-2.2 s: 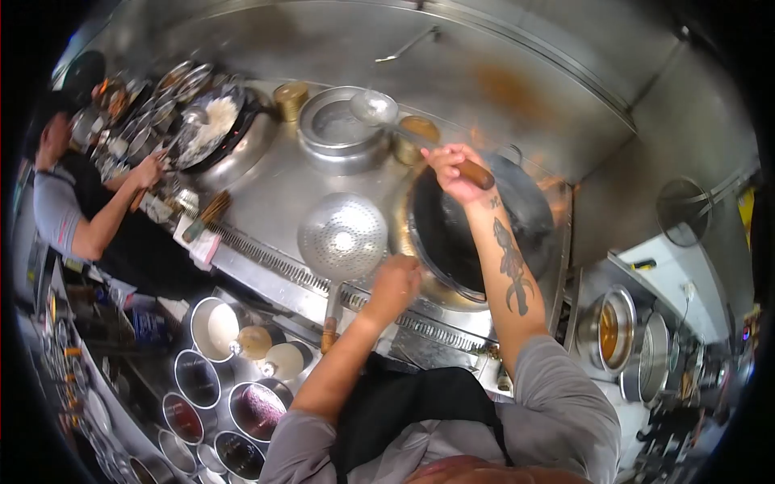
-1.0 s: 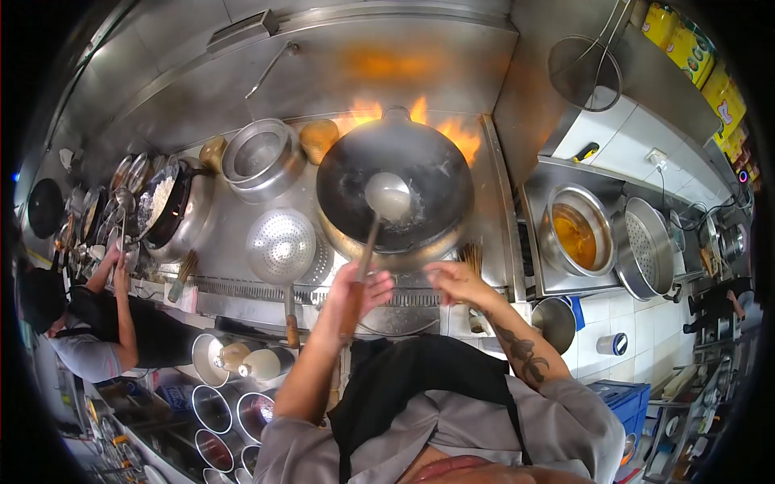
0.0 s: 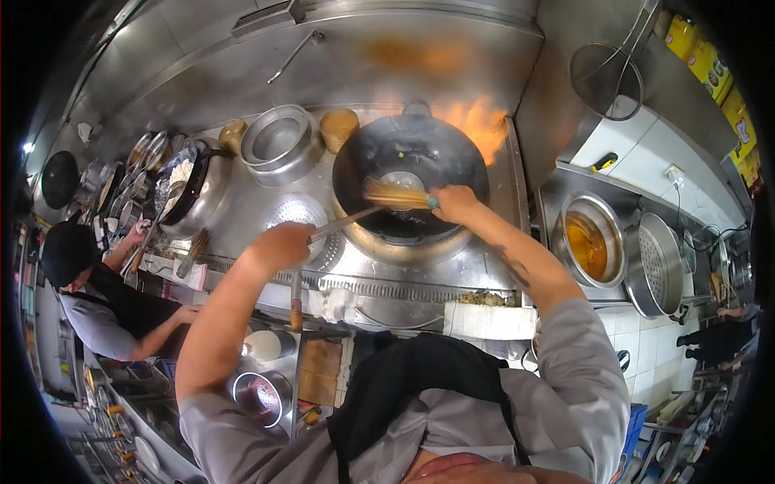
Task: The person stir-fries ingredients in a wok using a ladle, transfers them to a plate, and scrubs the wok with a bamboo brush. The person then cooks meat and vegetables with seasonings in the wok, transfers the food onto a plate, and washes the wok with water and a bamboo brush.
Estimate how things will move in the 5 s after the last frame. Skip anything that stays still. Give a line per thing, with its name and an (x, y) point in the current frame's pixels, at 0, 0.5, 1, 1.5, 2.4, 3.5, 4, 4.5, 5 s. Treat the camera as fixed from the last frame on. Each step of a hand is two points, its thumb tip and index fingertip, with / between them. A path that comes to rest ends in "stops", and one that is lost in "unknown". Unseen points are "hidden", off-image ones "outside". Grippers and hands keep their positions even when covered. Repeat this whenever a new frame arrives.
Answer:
long steel ladle with wooden handle: (401, 189) (391, 188) (387, 189) (398, 188) (480, 134) hidden (502, 209) stops
bamboo wok brush: (401, 196) (398, 197) (421, 199) (408, 198) (553, 155) (382, 188) (419, 192) (401, 156) (390, 200)
left hand: (303, 247)/(310, 238) (297, 247)/(304, 242) (297, 236)/(302, 229) (294, 223)/(295, 220) (401, 297)/(401, 280) (419, 269)/(417, 248) (349, 296)/(339, 274) (342, 303)/(328, 287) (319, 310)/(323, 294)
right hand: (440, 210)/(441, 197) (428, 206)/(430, 200) (443, 210)/(449, 203) (437, 206)/(440, 201) (565, 203)/(576, 190) (412, 205)/(416, 198) (437, 199)/(445, 194) (412, 175)/(420, 173) (409, 215)/(416, 209)

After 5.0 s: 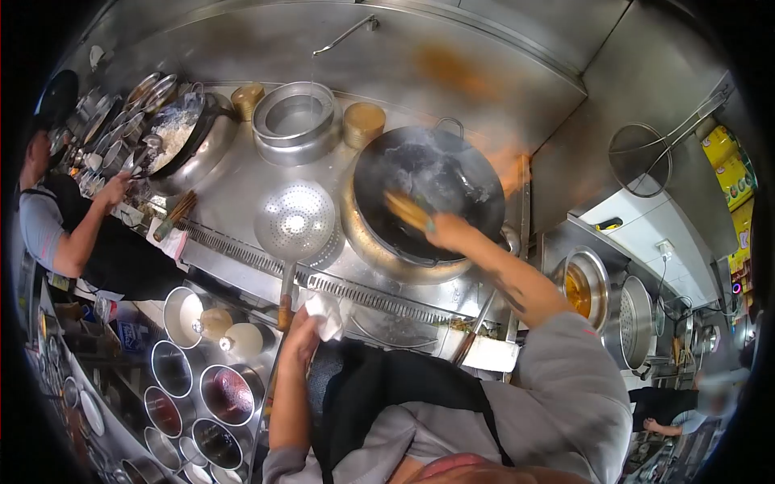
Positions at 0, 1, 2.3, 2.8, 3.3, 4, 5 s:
bamboo wok brush: (412, 214) (422, 170) (461, 245) (498, 290) (527, 315) (434, 223) (471, 272)
large black wok: (429, 194) (429, 194) (429, 194) (429, 194) (423, 205) (450, 204) (453, 195)
white cloth: (325, 316) (284, 365) (393, 276) (402, 253) (368, 262) (422, 236) (410, 214)
left hand: (321, 317)/(325, 299) (255, 357)/(291, 343) (375, 247)/(403, 261) (414, 248)/(414, 249) (386, 272)/(382, 263) (448, 247)/(437, 240) (433, 237)/(414, 206)
right hand: (430, 235)/(435, 230) (428, 191)/(433, 192) (485, 262)/(490, 263) (490, 313)/(487, 313) (530, 335)/(520, 332) (444, 257)/(437, 250) (476, 313)/(487, 283)

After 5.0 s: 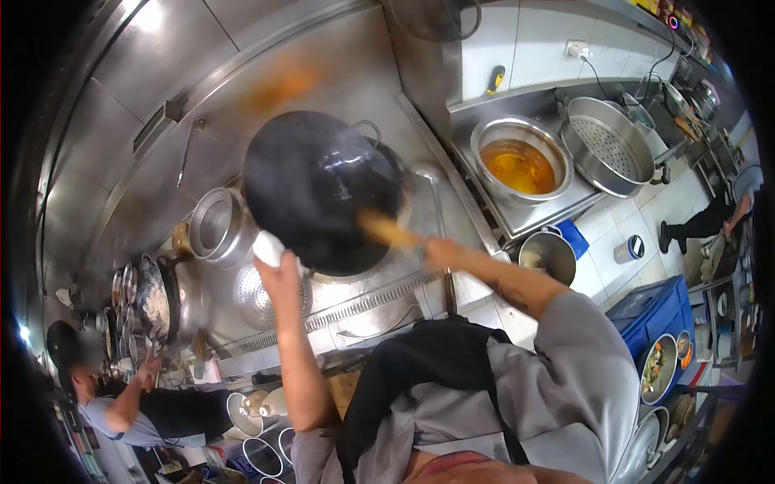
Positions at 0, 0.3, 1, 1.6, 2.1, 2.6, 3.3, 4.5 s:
long steel ladle with wooden handle: (425, 175) (425, 175) (425, 175) (429, 125) (491, 98) (516, 152) (426, 142) hidden
bamboo wok brush: (390, 232) (413, 149) (427, 259) (426, 266) stops
large black wok: (323, 192) (324, 211) (332, 199) stops
white cloth: (269, 248) (291, 297) (324, 266) (303, 313) (327, 334) (327, 330) (324, 341) (324, 341)
left hand: (288, 251)/(267, 241) (282, 284)/(280, 281) (325, 250)/(329, 248) (307, 305)/(305, 300) (334, 342)/(308, 332) (335, 340)/(301, 325) (355, 379)/(326, 370) outside
right hand: (419, 261)/(408, 230) (424, 186)/(429, 169) (435, 280)/(442, 269) (462, 264)/(468, 252) (545, 243)/(540, 232) (565, 255)/(560, 246) (537, 227)/(521, 221) (373, 273)/(378, 267)

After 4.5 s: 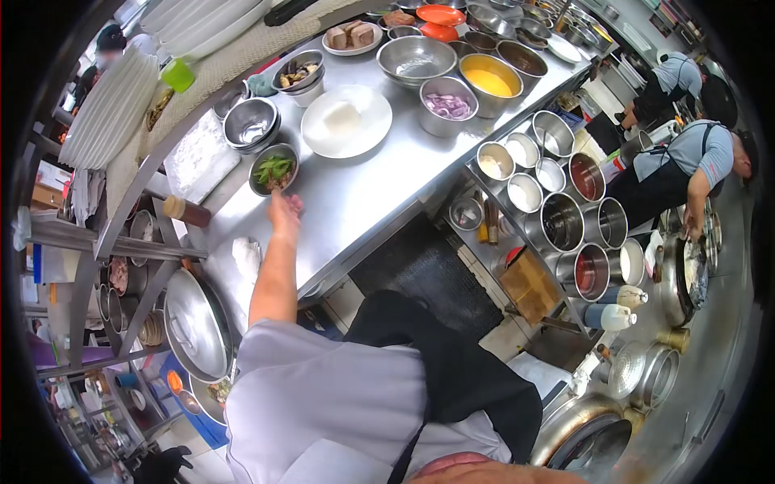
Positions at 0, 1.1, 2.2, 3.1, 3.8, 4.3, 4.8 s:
long steel ladle with wooden handle: hidden (583, 469) outside (640, 292) (605, 265) (657, 398) (594, 481)
small steel bowl: (274, 171) (646, 433) (619, 463) (445, 175) (273, 195) hidden hidden
meat and green pepper pieces: (274, 172) (633, 379) (579, 450) stops
left hand: (278, 188)/(282, 191) (629, 376)/(626, 375) (612, 446)/(613, 446) (402, 181)/(408, 175) (369, 187)/(372, 187) (505, 303)/(504, 300) (524, 372)/(526, 368)
right hand: (553, 443)/(550, 447) outside outside (579, 400)/(587, 385) (578, 362)/(578, 350) (587, 469)/(594, 453) (555, 480)/(557, 479)

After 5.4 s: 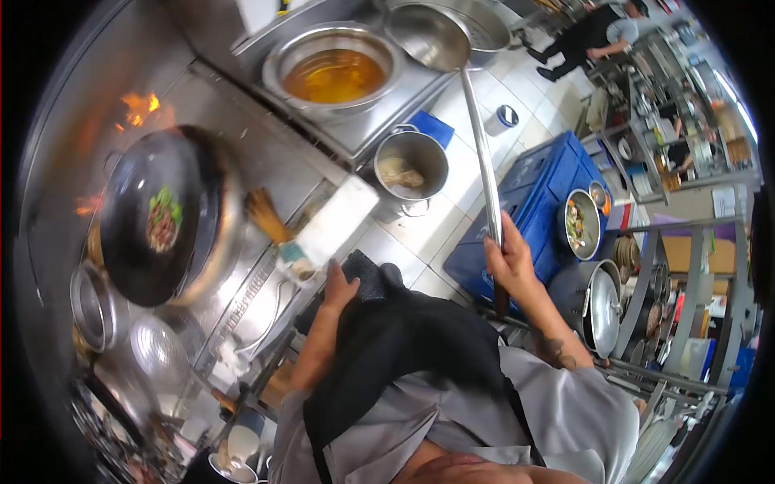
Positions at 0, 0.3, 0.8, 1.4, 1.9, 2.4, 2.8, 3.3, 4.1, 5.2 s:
long steel ladle with wooden handle: (427, 39) (449, 141) (408, 178) (405, 174) (398, 184) (421, 168) (447, 153) (430, 151) (126, 225) (73, 266)
left hand: (356, 279)/(333, 260) (359, 267)/(335, 251) (360, 267)/(332, 252) (356, 270)/(332, 251) (359, 267)/(334, 248) (350, 327)/(326, 315) (347, 325)/(328, 318) (340, 327)/(333, 327) (189, 276)/(189, 278) outside
right hand: (487, 244)/(494, 212) (478, 228)/(472, 224) (454, 212)/(458, 215) (434, 209)/(437, 214) (416, 216)/(416, 217) (462, 211)/(464, 213) (502, 223)/(497, 221) (540, 232)/(522, 228) (219, 245)/(215, 233) (214, 260)/(202, 241)

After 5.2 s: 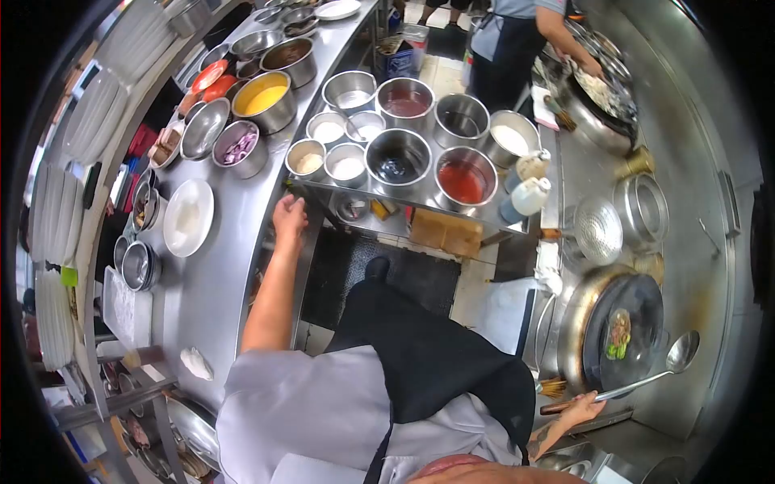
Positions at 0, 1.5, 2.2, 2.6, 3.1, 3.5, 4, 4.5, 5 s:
long steel ladle with wooden handle: (682, 352) (679, 272) (667, 185) (554, 96) (405, 67) (341, 88) (341, 61) (342, 47) (329, 59)
small metal seasoning spoon: (350, 123) (341, 118) (319, 117) (316, 120) (310, 124) (308, 95) (292, 148) (293, 153) (296, 162)
left hand: (304, 198)/(295, 195) (323, 114)/(323, 113) (312, 110)/(311, 112) (302, 112)/(304, 116) (285, 120)/(288, 123) (272, 96)/(273, 98) (278, 149)/(279, 150) (279, 154)/(280, 154) (272, 163)/(276, 166)
right hand: (596, 391)/(603, 391) (591, 331)/(592, 336) (579, 291)/(584, 290) (497, 248)/(514, 235) (423, 194)/(426, 183) (391, 177)/(388, 170) (396, 156)/(397, 149) (391, 147)/(394, 141) (378, 153)/(383, 148)

